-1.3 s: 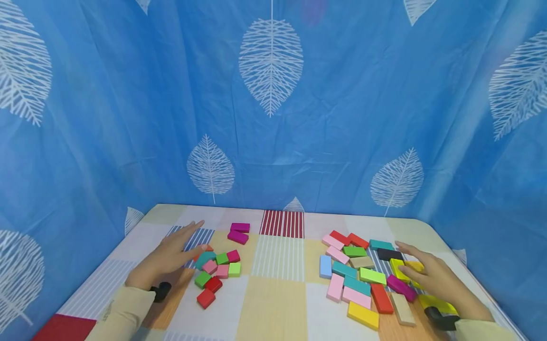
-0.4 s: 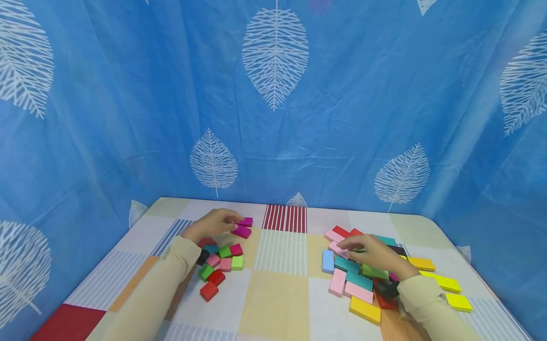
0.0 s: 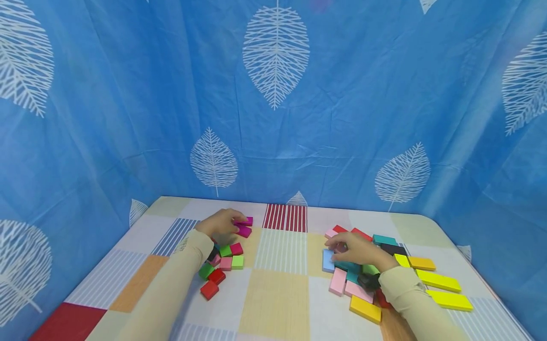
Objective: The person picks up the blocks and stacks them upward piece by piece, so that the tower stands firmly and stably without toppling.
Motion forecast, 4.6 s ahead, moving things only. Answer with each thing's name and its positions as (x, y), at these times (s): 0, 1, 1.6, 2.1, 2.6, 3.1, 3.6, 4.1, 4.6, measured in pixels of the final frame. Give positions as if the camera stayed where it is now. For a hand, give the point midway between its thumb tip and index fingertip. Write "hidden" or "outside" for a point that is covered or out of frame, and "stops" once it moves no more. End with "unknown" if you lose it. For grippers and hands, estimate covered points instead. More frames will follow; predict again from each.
magenta block: (244, 231) (253, 243) (272, 247) (267, 262) stops
light blue block: (328, 260) (312, 257) (304, 256) (288, 263) (279, 265) stops
left hand: (244, 229) (257, 244) (274, 250) (270, 266) (264, 268) (265, 268) (255, 235) (242, 220) (247, 227)
right hand: (331, 255) (315, 263) (307, 261) (291, 268) (283, 268) (283, 269) (311, 247) (342, 253) (339, 287)

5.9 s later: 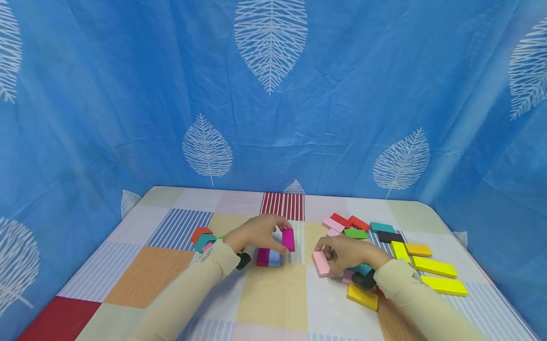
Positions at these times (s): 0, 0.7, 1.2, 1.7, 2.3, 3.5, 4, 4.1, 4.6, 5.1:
magenta block: (288, 240) (287, 253) stops
pink block: (320, 263) (304, 256) (300, 256) stops
pink block: (333, 233) (333, 233) (333, 233) (333, 233) (333, 233) (311, 235) (292, 236) (290, 236) (276, 237) (270, 237)
left hand: (291, 243) (290, 258) (276, 257) (262, 257) (261, 235) (262, 255) stops
right hand: (325, 268) (309, 258) (304, 260) (301, 261) (339, 234) (320, 239) (301, 238) (298, 237) (286, 237) (279, 239)

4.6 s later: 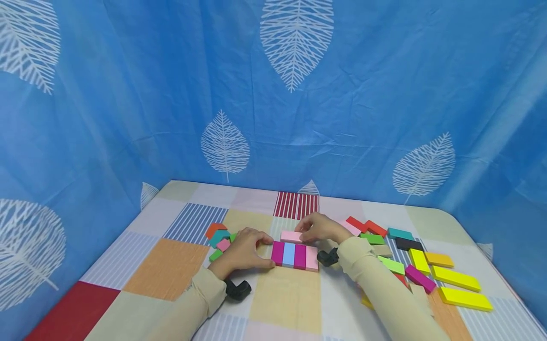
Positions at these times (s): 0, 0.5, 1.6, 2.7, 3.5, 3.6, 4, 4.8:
pink block: (350, 228) (350, 228) hidden (339, 233) (315, 237) (313, 237) (307, 240) (308, 241)
right hand: (301, 238) (293, 239) (322, 222) (350, 238) (323, 242) (322, 242) (318, 243) (334, 238)

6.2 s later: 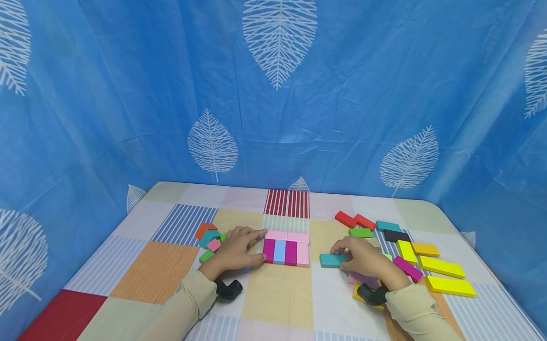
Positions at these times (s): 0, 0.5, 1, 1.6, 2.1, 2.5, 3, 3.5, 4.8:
teal block: (332, 260) (321, 277) (300, 279) (281, 273) (274, 269) stops
golden yellow block: (363, 297) (363, 297) (363, 297) (363, 297) (363, 297) (363, 297) (363, 297) (363, 297) (345, 295)
right hand: (337, 265) (328, 281) (313, 283) (293, 279) (287, 273) (286, 272) (292, 270) (336, 262) (352, 302)

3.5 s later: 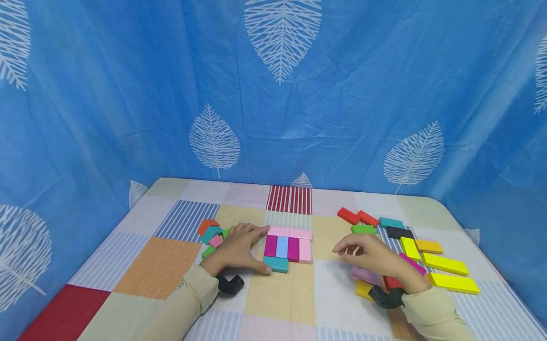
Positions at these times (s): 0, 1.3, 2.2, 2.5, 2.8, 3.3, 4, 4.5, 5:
golden yellow block: (365, 291) (349, 293) (307, 273) (303, 270) stops
pink block: (365, 276) (365, 276) hidden hidden hidden hidden (350, 268) (344, 263) (324, 249)
right hand: (338, 259) (355, 300) (318, 280) (315, 276) (313, 274) (323, 267) (353, 270) (347, 266) (327, 251)

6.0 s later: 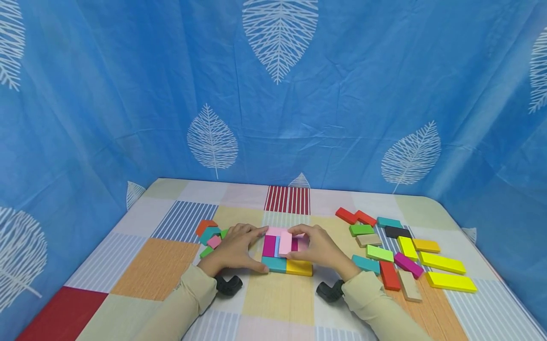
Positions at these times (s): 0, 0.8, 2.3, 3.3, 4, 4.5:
teal block: (367, 264) (367, 264) (351, 270) (313, 248) (299, 247) (299, 247)
right hand: (288, 246) (280, 247) (345, 263) (317, 251) (302, 250) (315, 243)

